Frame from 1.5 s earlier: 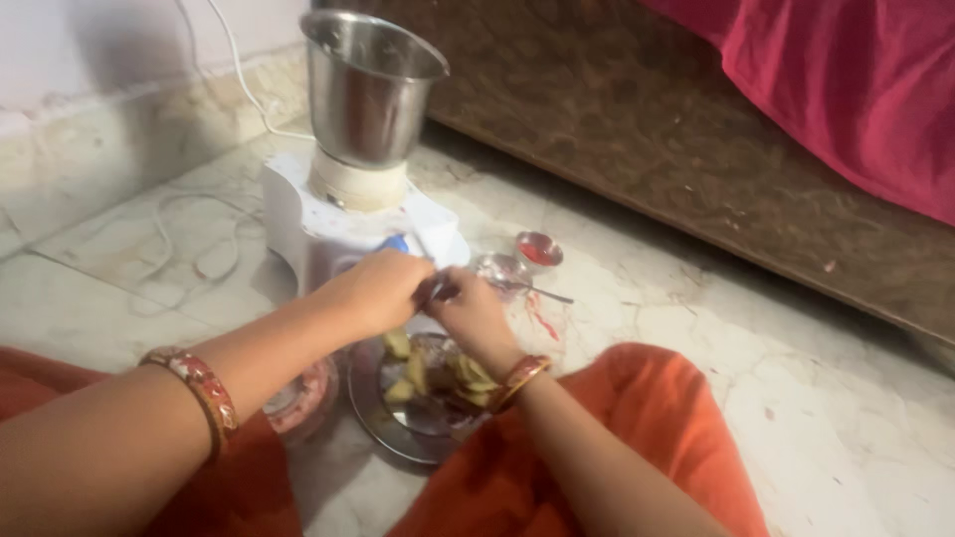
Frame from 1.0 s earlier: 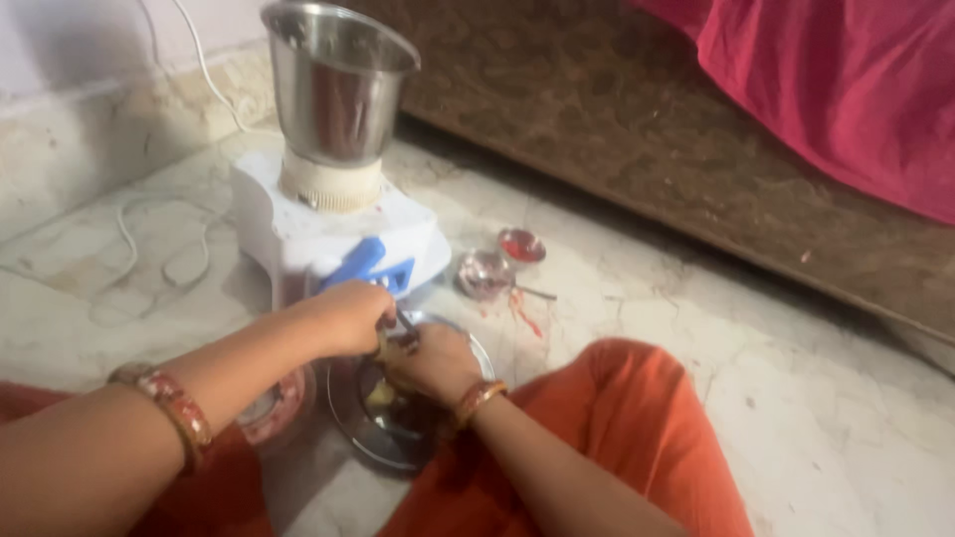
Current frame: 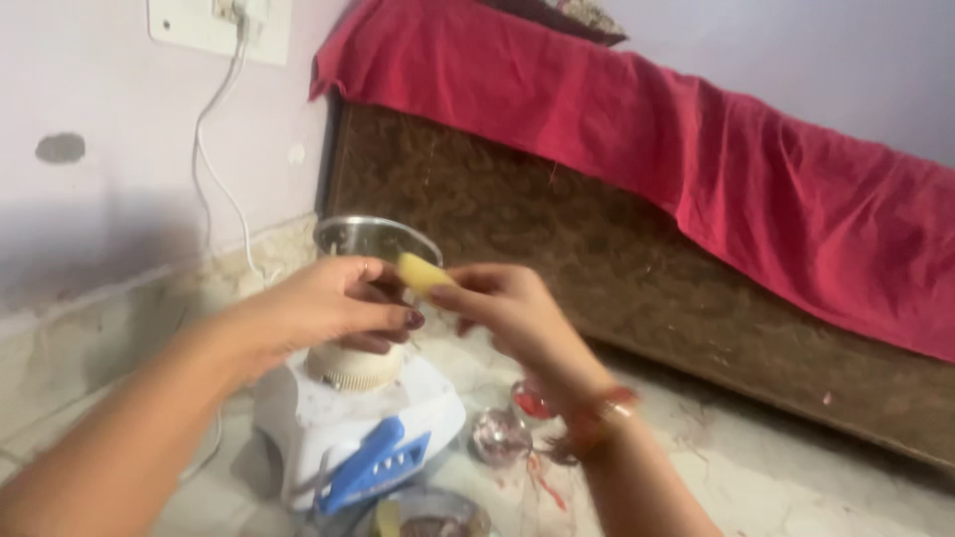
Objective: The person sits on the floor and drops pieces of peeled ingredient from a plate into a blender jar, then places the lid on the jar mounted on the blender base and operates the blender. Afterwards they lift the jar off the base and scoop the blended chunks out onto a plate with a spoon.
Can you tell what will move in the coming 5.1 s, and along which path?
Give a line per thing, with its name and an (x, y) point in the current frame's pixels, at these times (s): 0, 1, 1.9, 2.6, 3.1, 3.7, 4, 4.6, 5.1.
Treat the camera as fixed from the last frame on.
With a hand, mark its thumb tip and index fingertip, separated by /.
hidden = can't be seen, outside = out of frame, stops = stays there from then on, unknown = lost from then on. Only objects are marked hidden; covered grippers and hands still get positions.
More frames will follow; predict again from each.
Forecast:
small knife with pink handle: (398, 423) (374, 200) hidden hidden (395, 188) (406, 193) (375, 189) (396, 184) (383, 178)
long peeled pale yellow slice: (422, 274) (357, 225) (371, 221) (369, 220) (379, 217) (372, 215) (372, 209) (373, 206) (383, 208)
left hand: (413, 306)/(418, 289) (349, 220)/(360, 226) (356, 217)/(369, 223) (359, 216)/(371, 220) (360, 214)/(369, 219) (363, 215)/(366, 220) (364, 209)/(368, 213) (368, 211)/(378, 212) (364, 206)/(379, 208)
right hand: (441, 298)/(437, 295) (386, 212)/(394, 252) (398, 206)/(378, 245) (389, 203)/(386, 252) (415, 191)/(410, 218) (397, 202)/(421, 240) (384, 196)/(381, 232) (387, 195)/(395, 234) (393, 180)/(403, 245)

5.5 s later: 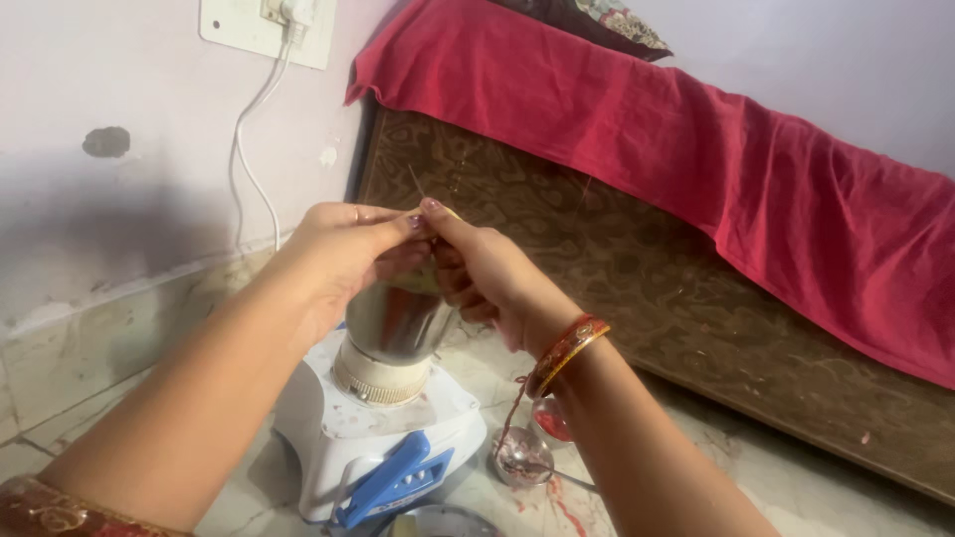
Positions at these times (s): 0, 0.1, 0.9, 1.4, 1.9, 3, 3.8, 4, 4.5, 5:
right hand: (435, 200)/(468, 259) (435, 201)/(470, 259) (432, 207)/(463, 268) (430, 215)/(423, 274) (433, 206)/(428, 272) (422, 214)/(425, 269) (422, 208)/(419, 265) (421, 216)/(424, 274) (424, 215)/(424, 278) (422, 210)/(421, 270)

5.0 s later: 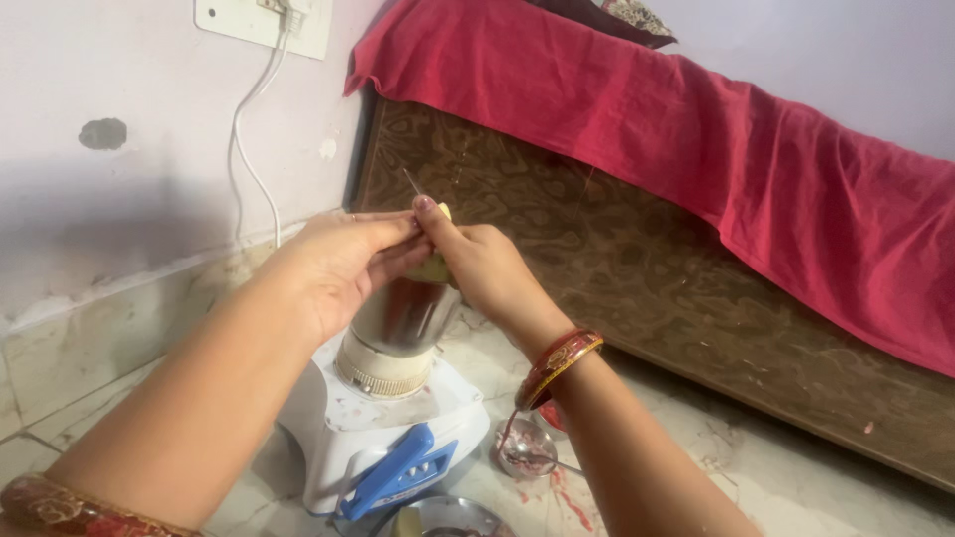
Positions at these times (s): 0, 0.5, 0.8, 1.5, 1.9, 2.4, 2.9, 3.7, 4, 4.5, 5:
small knife with pink handle: (415, 185) (406, 189) (418, 201) (489, 291) (484, 424) (428, 492) (439, 483) (538, 345) (537, 271) (483, 247) (439, 227)
peeled pale yellow slice: (407, 522) (407, 522) (407, 522) (407, 522) (407, 522) hidden hidden (504, 355) (469, 247) (423, 230) (407, 228)
left hand: (407, 218)/(421, 219) (405, 216)/(412, 220) (403, 232)/(411, 219) (450, 310)/(452, 296) (441, 474)/(455, 459) (403, 536)/(403, 536) (415, 510)/(416, 514) (494, 366)/(481, 354) (460, 262)/(454, 229) (406, 239)/(410, 221) (389, 234)/(394, 223)
right hand: (424, 201)/(423, 263) (420, 200)/(425, 265) (450, 200)/(449, 257) (467, 327)/(479, 330) (468, 468)/(467, 459) (425, 533)/(422, 513) (442, 517)/(441, 492) (501, 381)/(497, 336) (490, 243)/(479, 225) (442, 215)/(435, 225) (448, 192)/(439, 257)

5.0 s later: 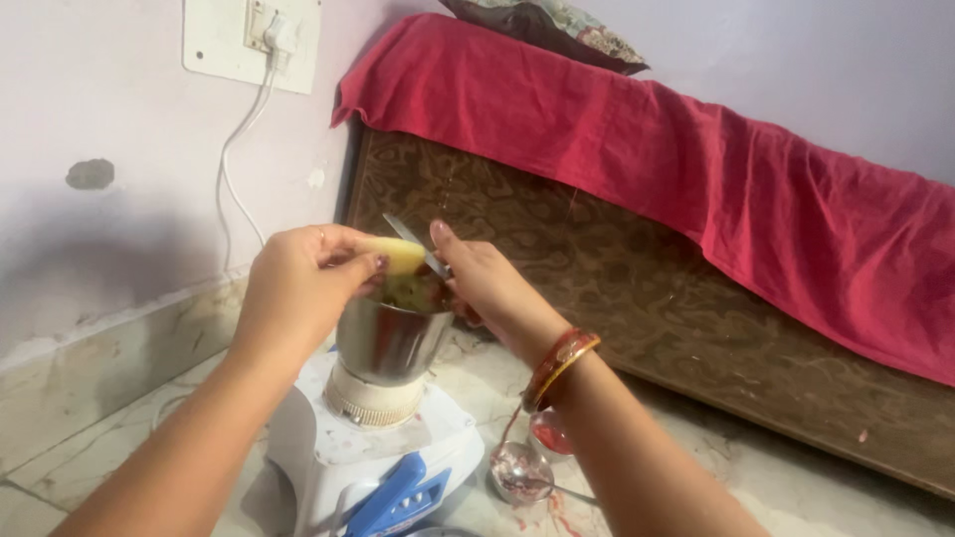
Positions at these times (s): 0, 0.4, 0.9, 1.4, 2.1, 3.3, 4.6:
small knife with pink handle: (425, 254) (414, 215) (407, 210) (395, 209) (394, 207) hidden hidden
left hand: (376, 262)/(381, 251) (376, 255)/(386, 249) (373, 253)/(382, 248) (377, 246)/(389, 244) (377, 245)/(389, 245) (380, 255)/(379, 230) (381, 249)/(390, 245)
right hand: (433, 219)/(426, 282) (414, 230)/(409, 273) (410, 226)/(405, 270) (403, 222)/(397, 275) (406, 222)/(398, 280) (419, 223)/(403, 272) (409, 222)/(415, 287)

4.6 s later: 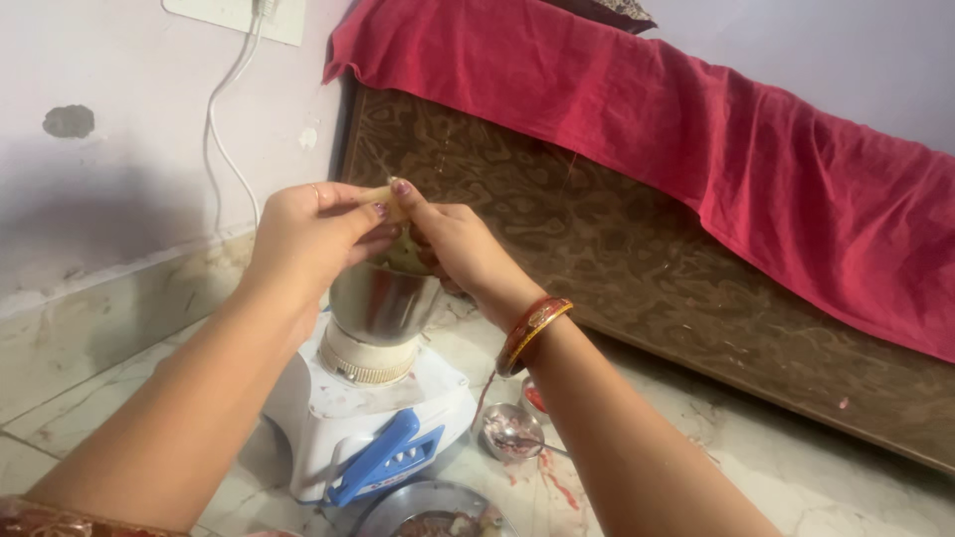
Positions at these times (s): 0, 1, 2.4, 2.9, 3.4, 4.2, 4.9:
small knife with pink handle: hidden (382, 166) hidden hidden hidden hidden (485, 290)
peeled pale yellow slice: (384, 203) (384, 199) (388, 189) (386, 185) (387, 185) (426, 183) hidden
left hand: (375, 207)/(385, 204) (373, 206)/(373, 199) (381, 210)/(378, 203) (382, 209)/(385, 207) (384, 205)/(386, 210) (373, 219)/(384, 195) (409, 341)/(434, 278)
right hand: (404, 180)/(410, 247) (403, 181)/(417, 249) (406, 186)/(400, 249) (400, 184)/(394, 254) (406, 190)/(391, 249) (452, 210)/(451, 182) (498, 326)/(487, 274)

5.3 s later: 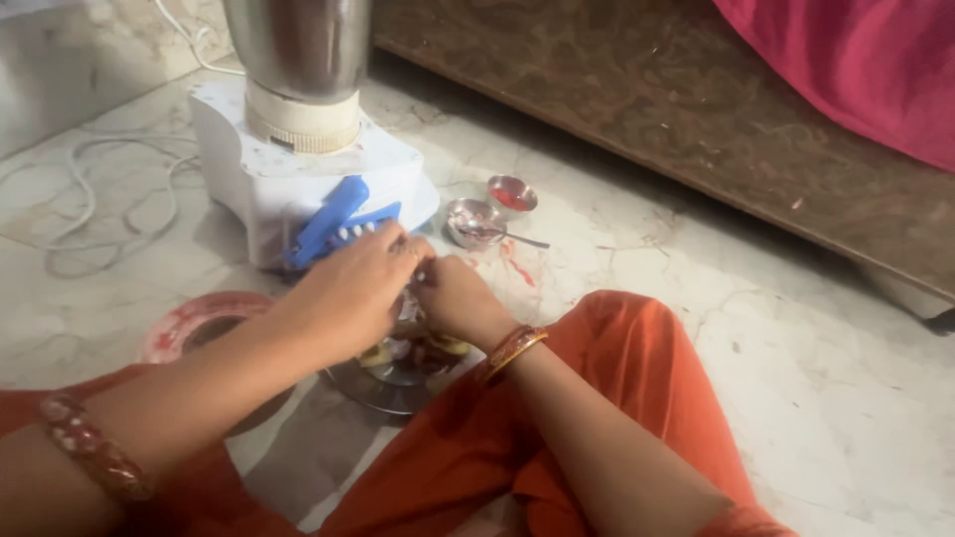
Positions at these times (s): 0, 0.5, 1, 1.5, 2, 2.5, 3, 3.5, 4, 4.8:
small knife with pink handle: (403, 122) (376, 203) (354, 267) (422, 331) (409, 302) (395, 260) (392, 256) (394, 248) (389, 245) (382, 241)
small pale yellow chunk: (375, 357) (372, 357) (357, 282) (376, 266) (354, 295) (356, 283) (380, 282) hidden hidden (391, 256)
left hand: (392, 296)/(422, 256) (345, 327)/(356, 323) (344, 297)/(367, 271) (379, 259)/(383, 263) (381, 282)/(388, 287) (369, 268)/(373, 276) (380, 267)/(389, 268) (381, 262)/(389, 259) stops
right hand: (418, 288)/(412, 278) (374, 363)/(369, 334) (370, 293)/(356, 301) (404, 290)/(416, 298) (401, 332)/(426, 316) (391, 284)/(415, 275) (414, 276)/(421, 272) (377, 285)/(411, 293) (382, 284)/(407, 289) (382, 280)/(395, 293)

